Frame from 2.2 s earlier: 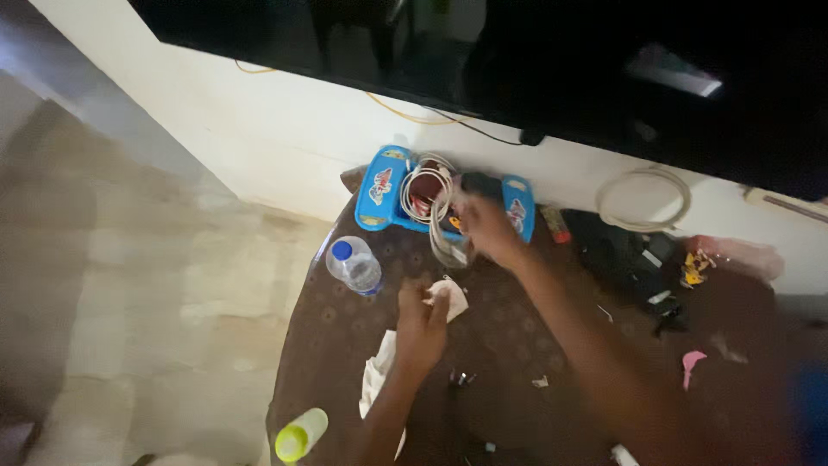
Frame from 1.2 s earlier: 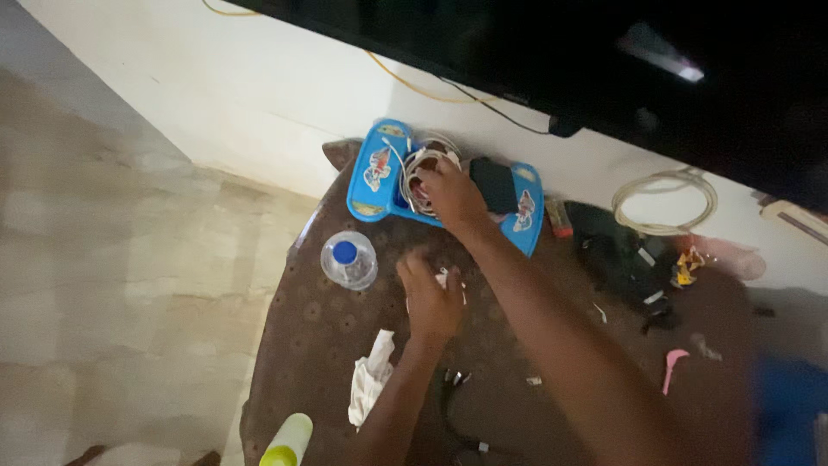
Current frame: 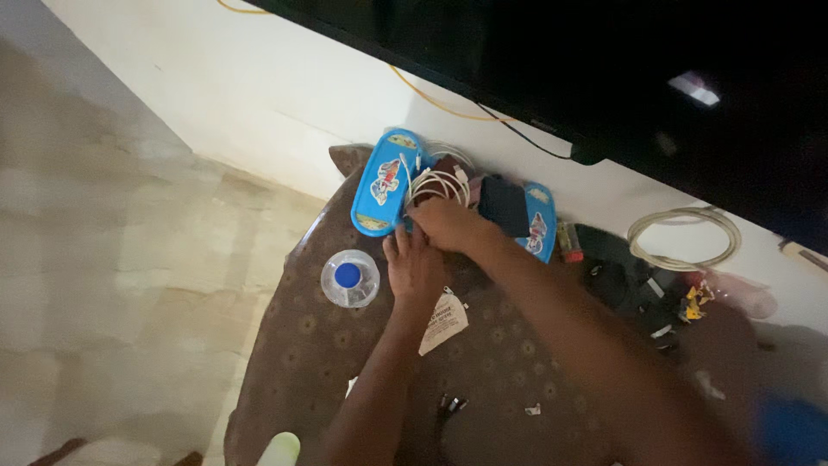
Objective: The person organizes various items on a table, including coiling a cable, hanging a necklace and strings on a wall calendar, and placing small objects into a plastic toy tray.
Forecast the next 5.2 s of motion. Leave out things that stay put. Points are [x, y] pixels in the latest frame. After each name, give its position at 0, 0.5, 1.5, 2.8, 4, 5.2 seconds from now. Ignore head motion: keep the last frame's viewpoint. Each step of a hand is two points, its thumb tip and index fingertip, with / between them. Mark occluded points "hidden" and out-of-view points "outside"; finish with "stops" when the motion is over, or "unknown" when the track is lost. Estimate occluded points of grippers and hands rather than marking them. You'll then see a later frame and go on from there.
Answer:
coiled white cable: [436, 190] [458, 204] stops
beige printed pouch: [442, 321] [445, 337] [489, 340] [485, 169] stops
black cable: [446, 417] [446, 417] [446, 417] [501, 456] outside outside
left hand: [439, 267]/[429, 227] [442, 283]/[433, 251] [484, 350]/[474, 337] [493, 430]/[471, 394] outside outside
right hand: [427, 228]/[419, 218] [458, 288]/[453, 279] [489, 443]/[495, 417] outside outside outside

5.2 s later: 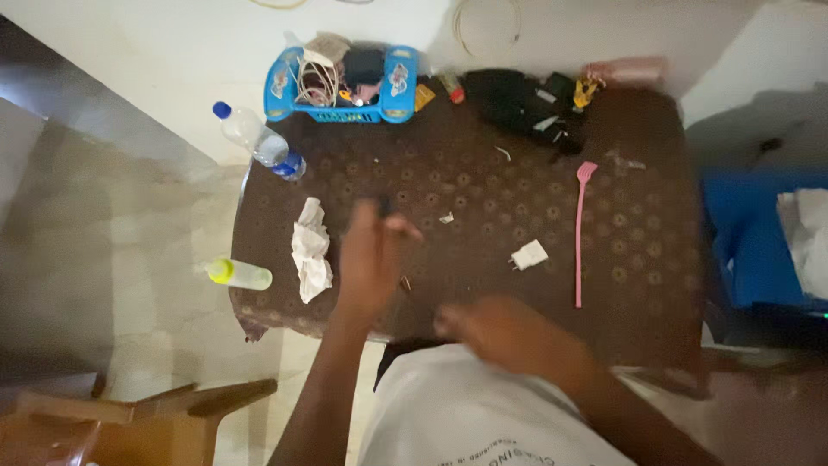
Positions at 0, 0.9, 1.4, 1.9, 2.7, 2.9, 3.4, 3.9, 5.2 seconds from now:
black cable: [383, 214] [421, 267] [354, 207] [369, 97] [352, 68] [359, 63] stops
white charger plug: [528, 255] [528, 255] [528, 255] hidden hidden hidden hidden [388, 143] [316, 100]
white cloth: [310, 250] [310, 250] [310, 250] [310, 250] [310, 250] [310, 250] [316, 241] [343, 265] [351, 228]
left hand: [390, 216]/[395, 230] [382, 249]/[397, 272] [334, 186]/[348, 204] [314, 138]/[316, 148] [341, 178]/[339, 187] [345, 184]/[341, 191] [362, 268]/[334, 240] [356, 274]/[349, 239] [359, 228]/[364, 227]
right hand: [452, 339]/[454, 333] [405, 235]/[412, 234] [358, 196]/[359, 217] [369, 97]/[374, 110] [356, 79]/[364, 36] [358, 86]/[365, 43] [512, 245]/[552, 232] [388, 157]/[384, 137] [356, 250]/[362, 224]

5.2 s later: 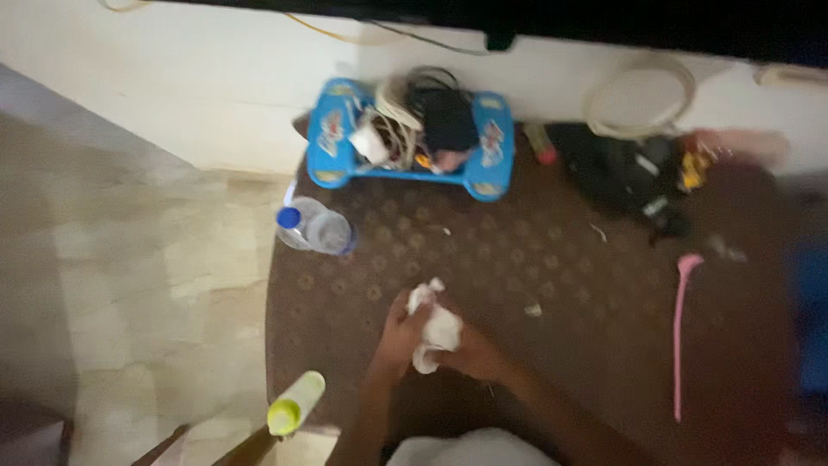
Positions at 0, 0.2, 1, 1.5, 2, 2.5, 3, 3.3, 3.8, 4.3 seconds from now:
white cloth: [435, 326] [507, 315] [625, 379] [660, 375] stops
pink back scratcher: [678, 337] [678, 337] [678, 337] [671, 310] [684, 315] [685, 305] [686, 295] stops
folded black umbrella: [627, 192] [627, 192] [627, 192] [627, 192] [627, 192] [642, 157] [601, 253] [676, 341] [823, 417] outside
left hand: [426, 300]/[424, 289] [482, 316]/[474, 301] [454, 371]/[420, 334] [504, 399]/[478, 361] [555, 346]/[541, 307] [544, 342]/[525, 325] [562, 333]/[544, 341] [675, 382]/[647, 357] outside/[794, 432] outside
right hand: [431, 342]/[432, 298] [511, 316]/[505, 304] [617, 372]/[623, 349] [659, 374]/[672, 368] [671, 329]/[675, 313] [646, 198]/[689, 169] [597, 288]/[610, 287] [673, 382]/[647, 361] [761, 458]/[721, 431] outside

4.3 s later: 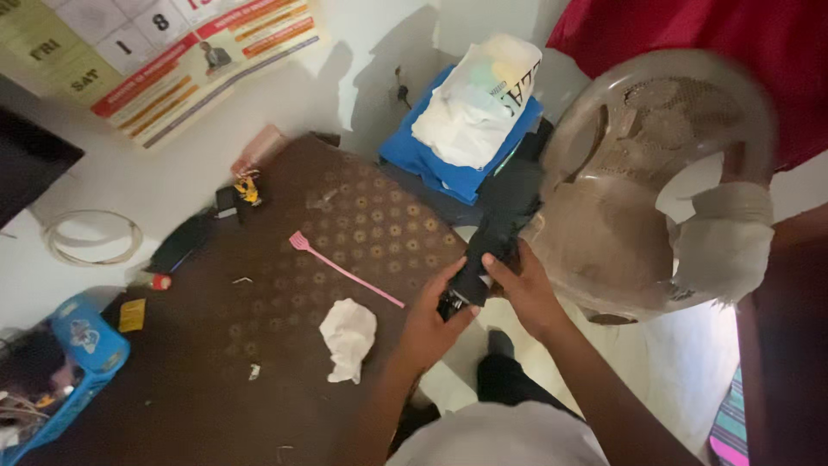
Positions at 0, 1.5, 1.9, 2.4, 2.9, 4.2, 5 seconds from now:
pink back scratcher: [347, 272] [347, 272] [347, 272] [347, 272] [347, 272] [347, 272] [391, 262]
folded black umbrella: [495, 233] [461, 46] [465, 57] [462, 69] [457, 75] [465, 50] [465, 50]
white plastic bag: [476, 101] [476, 101] [476, 101] [476, 101] [476, 101] [538, 69] [516, 79]
left hand: [475, 307]/[463, 259] [447, 89]/[441, 79] [451, 87]/[445, 87] [453, 85]/[440, 95] [440, 100]/[427, 102] [419, 191]/[397, 198] [444, 307]/[447, 312]
right hand: [489, 257]/[493, 240] [475, 42]/[465, 37] [475, 37]/[471, 37] [469, 47]/[475, 46] [455, 72]/[456, 65] [461, 93]/[453, 86] [481, 290]/[472, 279]

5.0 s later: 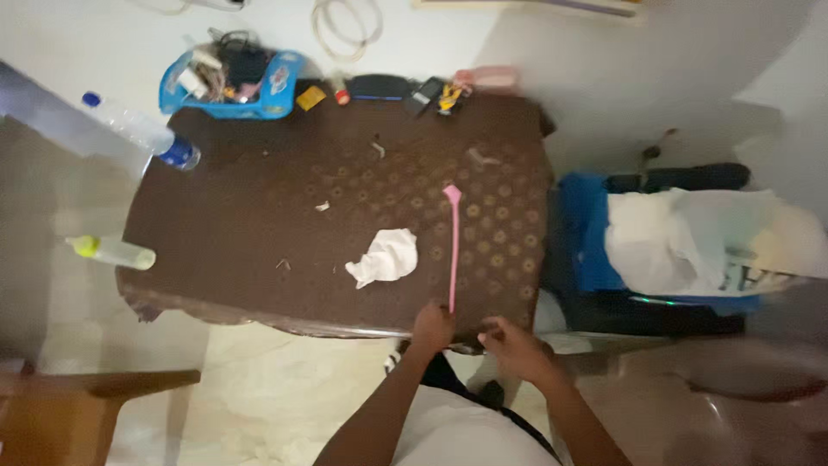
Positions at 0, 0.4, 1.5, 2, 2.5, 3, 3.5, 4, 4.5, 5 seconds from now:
white cloth: [384, 258] [404, 270] [450, 218] [450, 218] [450, 218] [450, 218] [450, 218] [450, 218] [376, 212] [349, 199]
pink back scratcher: [454, 251] [490, 241] stops
small paper scrap: [322, 206] [322, 206] hidden hidden [321, 281] [277, 291] hidden hidden hidden hidden
left hand: [450, 317]/[448, 322] [417, 288]/[418, 288] [316, 300]/[320, 293] [307, 283]/[303, 267] [313, 277]/[316, 275] [266, 307]/[271, 298] [266, 308]/[272, 304] [312, 292]/[320, 286] [333, 241]/[332, 237] [331, 207]/[334, 200]
right hand: [483, 338]/[487, 325] [417, 273]/[427, 249] [375, 173]/[387, 148] [347, 283]/[358, 269] [318, 302]/[320, 290] [284, 187]/[281, 171] [300, 241]/[287, 230] [370, 279]/[369, 272] [385, 211]/[392, 191] [353, 195]/[364, 180]

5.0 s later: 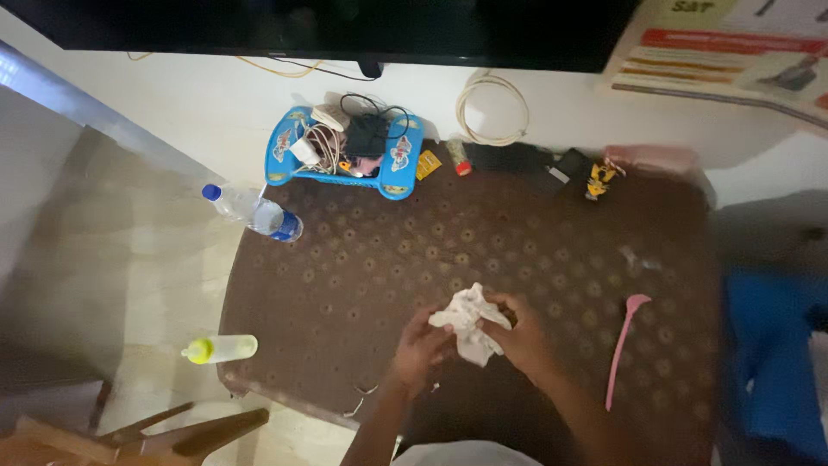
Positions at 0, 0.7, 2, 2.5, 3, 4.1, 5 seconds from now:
white cloth: [471, 322] [343, 112] stops
black smartphone: [506, 158] [506, 158] [496, 248] [490, 261] stops
small red-capped jar: [458, 157] [458, 157] [436, 151] [433, 175] stops
black box with white label: [567, 168] [567, 168] [567, 168] [567, 168] [567, 168] [567, 168] [470, 175]
small black case: hidden hidden [556, 149] [546, 155] [466, 195] [478, 226] hidden
left hand: [450, 329]/[449, 312] [358, 140]/[313, 116] [447, 157]/[441, 148] [437, 165]/[432, 173] [456, 191]/[454, 184] [315, 148]/[309, 143] [421, 283]/[391, 261]
right hand: [477, 319]/[486, 294] [443, 293]/[446, 300] [485, 267]/[500, 250] [517, 175]/[540, 157] [465, 217]/[473, 210] [492, 250]/[503, 246] [457, 199]/[469, 178]

